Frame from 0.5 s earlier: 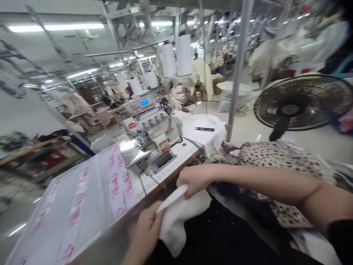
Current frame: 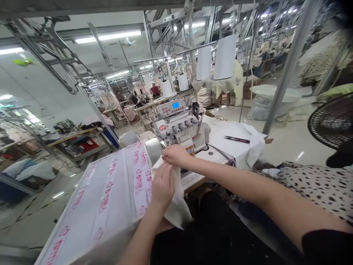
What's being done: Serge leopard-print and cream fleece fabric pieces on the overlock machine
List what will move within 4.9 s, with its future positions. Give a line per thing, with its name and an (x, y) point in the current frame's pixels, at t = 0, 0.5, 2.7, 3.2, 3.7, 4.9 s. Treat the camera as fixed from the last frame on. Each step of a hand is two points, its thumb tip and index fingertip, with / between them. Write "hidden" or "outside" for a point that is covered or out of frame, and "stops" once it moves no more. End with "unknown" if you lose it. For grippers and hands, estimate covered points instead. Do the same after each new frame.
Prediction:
cream fleece fabric piece: (174, 191) (170, 180) (165, 178) stops
leopard-print fabric piece: hidden hidden hidden (195, 216) outside outside
left hand: (167, 173)/(167, 164) (168, 162)/(164, 154) unknown
right hand: (166, 155)/(165, 156) (177, 160)/(173, 154) unknown

